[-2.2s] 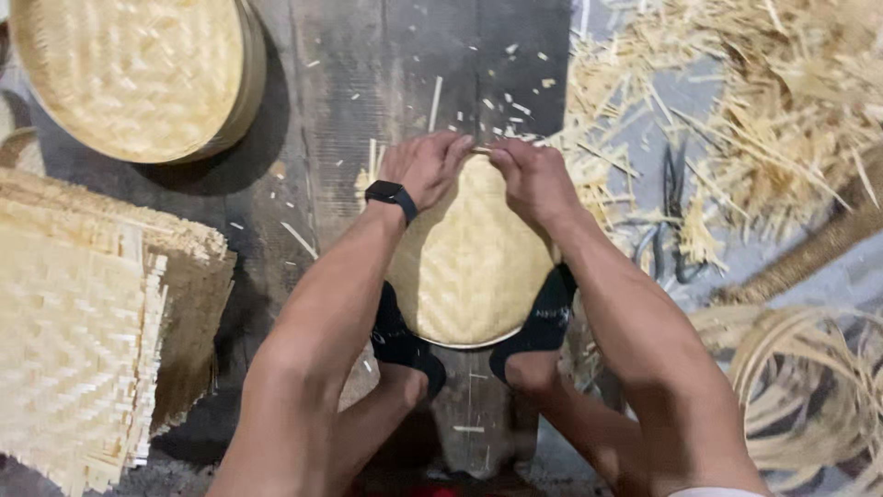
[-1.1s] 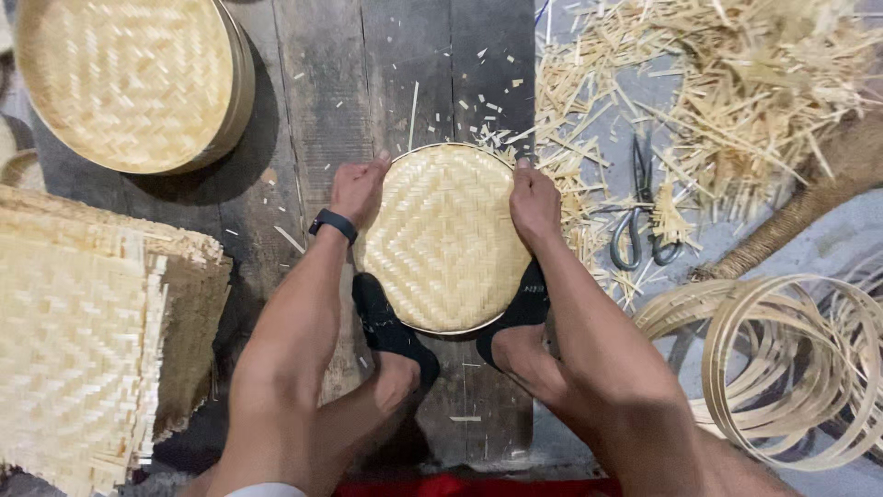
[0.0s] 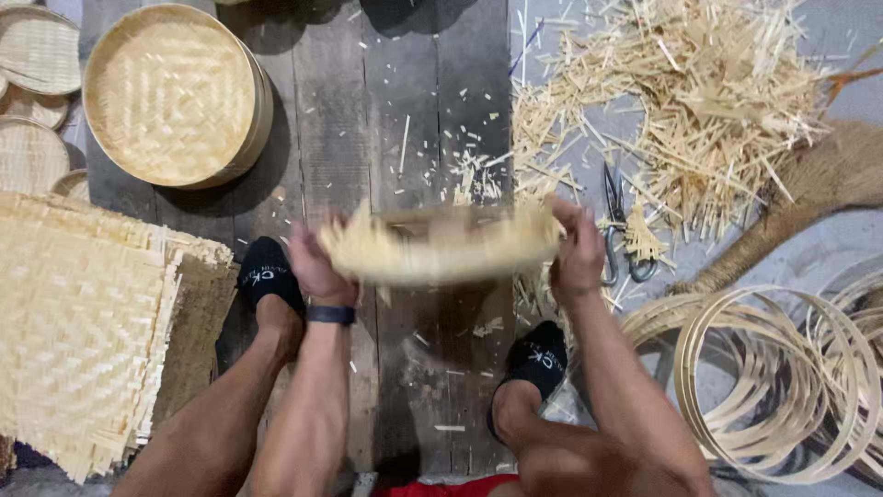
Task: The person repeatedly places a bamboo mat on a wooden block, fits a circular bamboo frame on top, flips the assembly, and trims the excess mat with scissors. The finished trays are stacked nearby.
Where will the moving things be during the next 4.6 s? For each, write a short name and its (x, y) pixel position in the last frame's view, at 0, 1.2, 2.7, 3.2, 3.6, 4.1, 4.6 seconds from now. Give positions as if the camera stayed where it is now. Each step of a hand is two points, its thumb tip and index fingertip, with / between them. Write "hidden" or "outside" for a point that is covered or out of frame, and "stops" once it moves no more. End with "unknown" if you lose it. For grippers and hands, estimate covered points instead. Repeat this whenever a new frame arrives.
round wooden block: (439, 228) (451, 279) (443, 267) (438, 270) (430, 268) (434, 277) (436, 279)
round woven bamboo tray: (439, 253) (449, 287) (445, 273) (438, 275) (429, 273) (433, 280) (435, 280)
metal scissors: (620, 228) (616, 228) (549, 252) (540, 247) (552, 238) (538, 253) (518, 238)
left hand: (301, 221)/(334, 215) (475, 270)/(413, 240) (482, 305)/(480, 242) (463, 323)/(484, 262) (473, 282)/(423, 249) (479, 323)/(458, 267) (459, 332)/(463, 283)
right hand: (587, 203)/(547, 213) (595, 255)/(614, 249) (550, 272)/(575, 269) (538, 260)/(569, 249) (555, 260)/(579, 249) (539, 262)/(560, 249) (524, 253)/(542, 243)

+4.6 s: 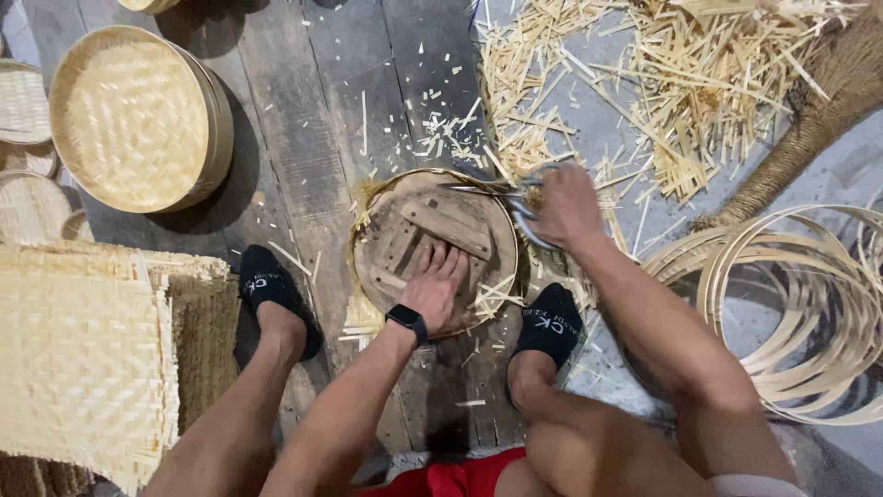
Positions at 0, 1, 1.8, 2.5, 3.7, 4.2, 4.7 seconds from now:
round wooden block: (435, 251) (429, 254) (430, 256) (430, 254) (429, 264) (428, 265) (433, 273)
round woven bamboo tray: (435, 253) (429, 254) (430, 256) (430, 254) (429, 264) (428, 265) (433, 273)
metal scissors: (513, 193) (503, 193) (488, 191) (531, 203) (495, 196) (494, 199) (503, 210)
left hand: (467, 302)/(464, 252) (478, 273)/(437, 215) (449, 314)/(464, 248) (475, 288)/(444, 237) (430, 303)/(459, 262) (417, 315)/(451, 280) (417, 320)/(449, 304)
right hand: (523, 209)/(542, 194) (534, 213)/(552, 196) (516, 207)/(536, 192) (550, 220)/(567, 212) (524, 211)/(541, 196) (527, 215)/(542, 202) (542, 223)/(547, 207)

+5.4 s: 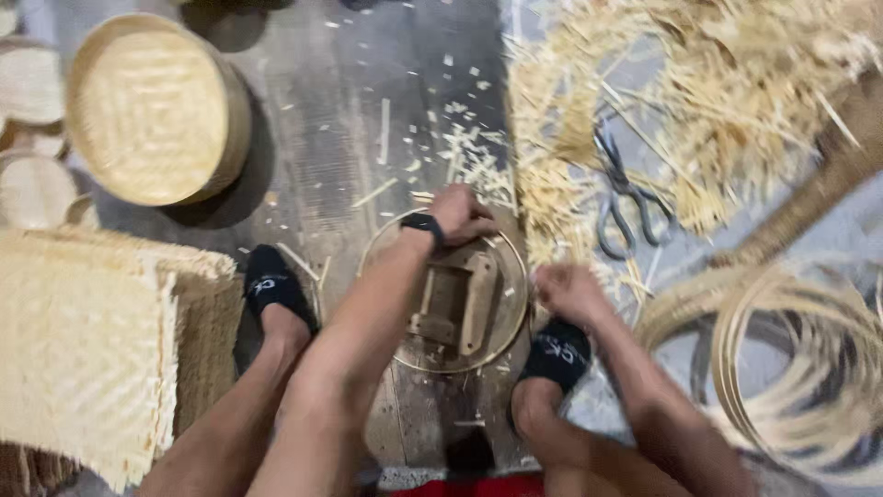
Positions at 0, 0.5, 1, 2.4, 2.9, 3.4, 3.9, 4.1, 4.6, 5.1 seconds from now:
round wooden block: (447, 293) (427, 292) (436, 272) (532, 358) (500, 291) (436, 277) (371, 263) stops
round woven bamboo tray: (444, 293) (441, 287) (451, 263) (423, 196) (404, 229) (436, 234) (104, 100) (113, 96) (104, 99) (119, 117)
left hand: (491, 231)/(485, 221) (490, 214)/(483, 200) (388, 222)/(382, 227) (349, 223)/(334, 201) (309, 168)/(317, 174) (472, 341)/(491, 303) (209, 170)/(214, 145) (212, 173)/(218, 144) (223, 179)/(168, 129) (136, 332)/(115, 311)
right hand: (537, 276)/(541, 277) (525, 280)/(528, 284) (543, 255)/(543, 250) (638, 252)/(582, 236) (558, 269)/(524, 257) (557, 307)/(544, 307) (571, 294)/(558, 298) (576, 295)/(562, 302) (569, 286)/(554, 299) (492, 304)/(482, 318)

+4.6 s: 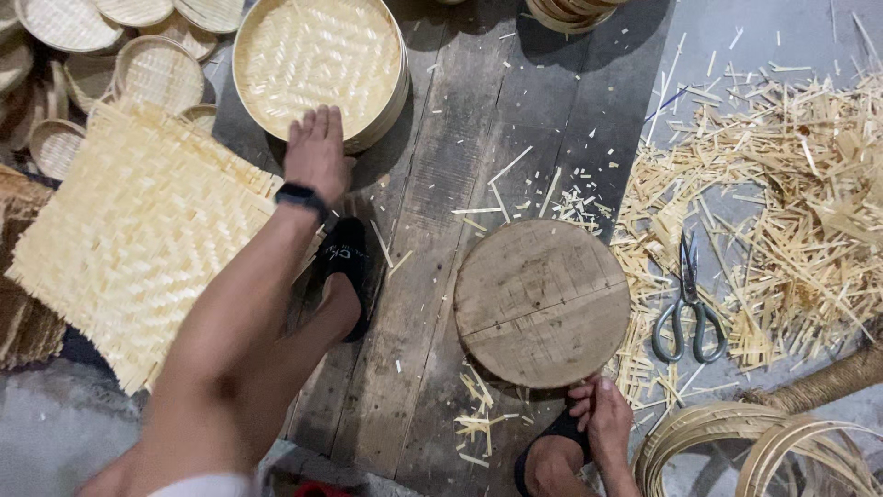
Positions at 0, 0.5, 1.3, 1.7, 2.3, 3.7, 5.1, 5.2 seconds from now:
round woven bamboo tray: (317, 62) (296, 105) stops
woven bamboo mat: (145, 242) (145, 242) (153, 228) (520, 283) stops
circular bamboo frame: hidden hidden hidden hidden hidden outside (537, 327) (534, 329)
left hand: (349, 159)/(330, 102) (202, 259)/(187, 232) (24, 224)/(32, 205) (476, 369)/(490, 343) (432, 267)/(422, 262) (406, 271)/(359, 233) (435, 244)/(431, 270) (433, 244)/(429, 269)
right hand: (605, 379)/(582, 384) (531, 367)/(512, 375) (553, 358)/(535, 361) (623, 328)/(594, 323) (513, 337)/(529, 293) outside (674, 269)/(671, 300) (670, 270)/(664, 299)

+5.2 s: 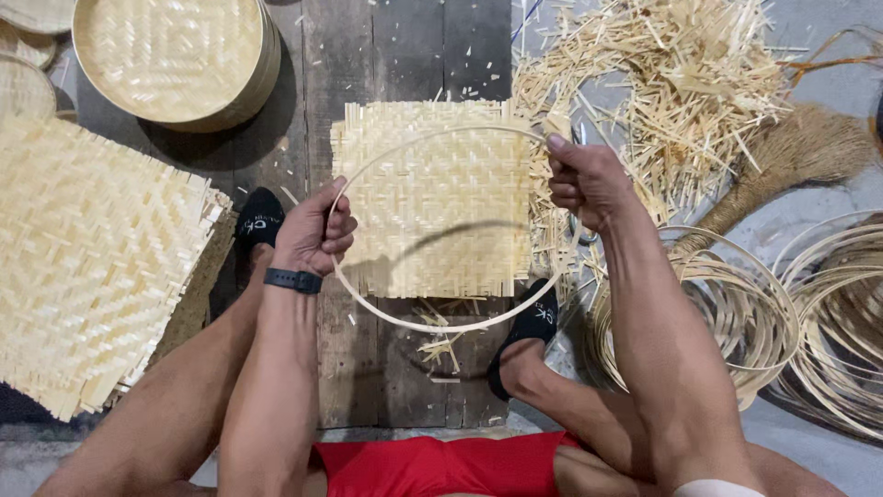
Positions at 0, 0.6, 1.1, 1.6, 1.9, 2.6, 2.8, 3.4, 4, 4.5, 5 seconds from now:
round wooden block: hidden hidden hidden hidden hidden hidden hidden hidden hidden (441, 187) (443, 223)
woven bamboo mat: (430, 197) (430, 197) (430, 197) (430, 197) (432, 193) (438, 205) (433, 205) (432, 217) (430, 199) (438, 213) (445, 222)
circular bamboo frame: (453, 228) (429, 203) (433, 201) (434, 207) (443, 209) (439, 214) (433, 211) (432, 219) (430, 201) (439, 210) (445, 220)
left hand: (338, 177)/(342, 202) (350, 204)/(342, 194) (354, 206)/(346, 204) (358, 210)/(351, 210) (429, 128)/(427, 113) (428, 127)/(418, 145) (428, 135)/(405, 153) (376, 145)/(374, 170) (328, 187)/(336, 201) (304, 177)/(341, 169) (447, 236)/(391, 217)
right hand: (549, 138)/(552, 167) (513, 196)/(520, 187) (517, 191)/(522, 186) (517, 193)/(524, 191) (396, 301)/(404, 245) (458, 133)/(456, 138) (490, 125)/(491, 127) (494, 151)/(492, 178) (578, 190)/(592, 215) (575, 170)/(543, 191) (458, 206)/(466, 163)

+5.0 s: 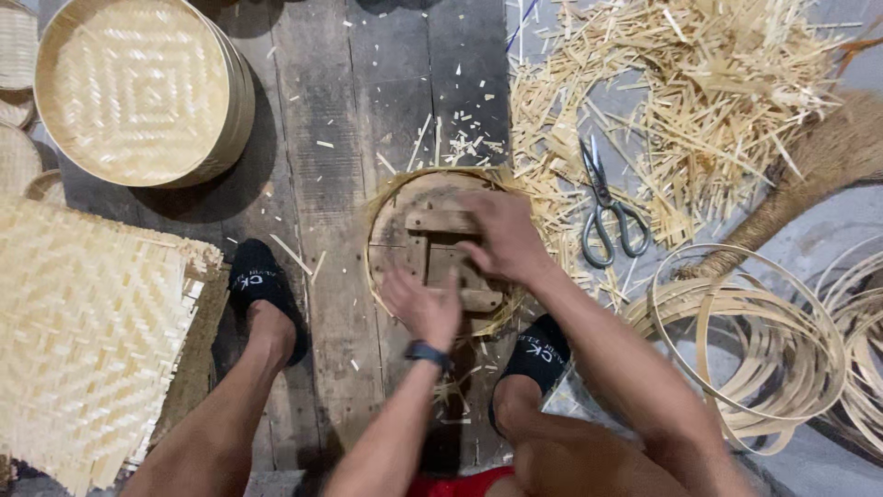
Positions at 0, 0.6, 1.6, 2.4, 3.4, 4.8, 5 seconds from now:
round wooden block: (444, 251) (446, 263) (449, 239) (439, 255) (437, 263) stops
metal scissors: (604, 203) (604, 203) (551, 247) (549, 225) (544, 229) (504, 215) (533, 229)
woven bamboo mat: (444, 254) (446, 265) (448, 242) (438, 258) (433, 264) stops
circular bamboo frame: (444, 253) (446, 265) (448, 242) (438, 258) (435, 265) stops
left hand: (449, 265)/(387, 252) (433, 273)/(411, 236) (493, 262)/(467, 210) (469, 297)/(480, 238) (485, 296)/(450, 244) (489, 266)/(434, 219) (480, 292)/(448, 230)
right hand: (455, 243)/(461, 198) (507, 224)/(524, 198) (561, 269)/(579, 269) (558, 240)/(572, 236) (545, 236)/(570, 227) (528, 230)/(549, 224) (539, 235)/(559, 236)

